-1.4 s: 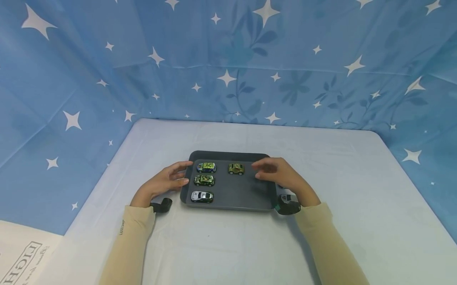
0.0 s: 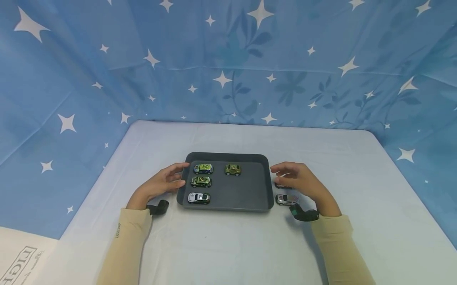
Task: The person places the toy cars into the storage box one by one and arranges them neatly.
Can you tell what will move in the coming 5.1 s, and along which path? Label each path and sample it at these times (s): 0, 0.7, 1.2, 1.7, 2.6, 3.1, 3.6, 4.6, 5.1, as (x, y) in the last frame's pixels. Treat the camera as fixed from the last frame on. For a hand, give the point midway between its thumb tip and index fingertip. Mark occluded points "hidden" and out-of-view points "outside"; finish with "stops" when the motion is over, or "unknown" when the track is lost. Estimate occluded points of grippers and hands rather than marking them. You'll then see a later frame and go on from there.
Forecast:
red toy car: (283, 184) (283, 184) (283, 184) (286, 184) (286, 178) (282, 176) (270, 179) (251, 180) (243, 182)
right hand: (278, 175) (288, 177) (290, 180) (291, 185) (292, 181) (288, 178) (277, 181) (257, 182) (248, 183)

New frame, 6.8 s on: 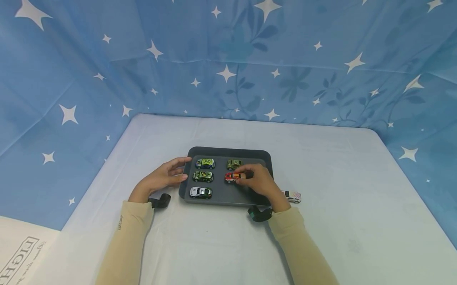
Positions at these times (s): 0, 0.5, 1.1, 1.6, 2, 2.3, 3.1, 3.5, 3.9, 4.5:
right hand: (240, 177) (239, 177) (240, 176) (240, 178) (242, 181) (246, 183) (258, 184) (266, 181) (273, 182) (285, 186)

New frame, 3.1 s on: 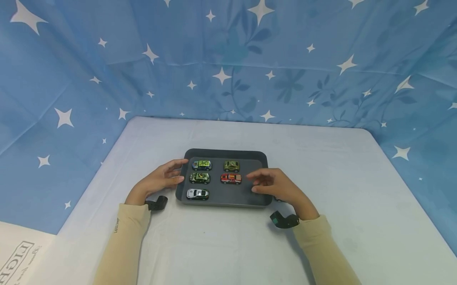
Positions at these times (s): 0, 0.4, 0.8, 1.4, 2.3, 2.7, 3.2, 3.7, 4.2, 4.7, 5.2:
white and pink toy car: (285, 196) (285, 196) (285, 196) (285, 196) (285, 196) (286, 195) (286, 195) (286, 192) (284, 190) (276, 189) (266, 188)
right hand: (254, 184) (262, 182) (269, 182) (281, 186) (287, 196) (287, 199) (288, 197) (288, 195) (286, 193) (278, 191) (267, 190)

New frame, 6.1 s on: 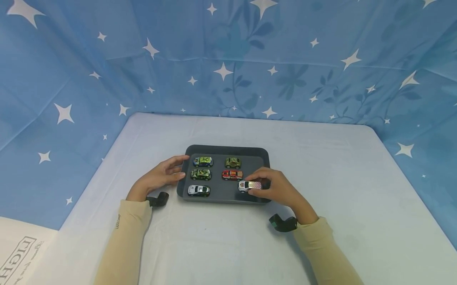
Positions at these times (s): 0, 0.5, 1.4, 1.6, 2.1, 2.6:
white and pink toy car: (250, 186) (241, 186) (234, 190) stops
right hand: (251, 188) (243, 188) (235, 190) (235, 191) (234, 192) (236, 188)

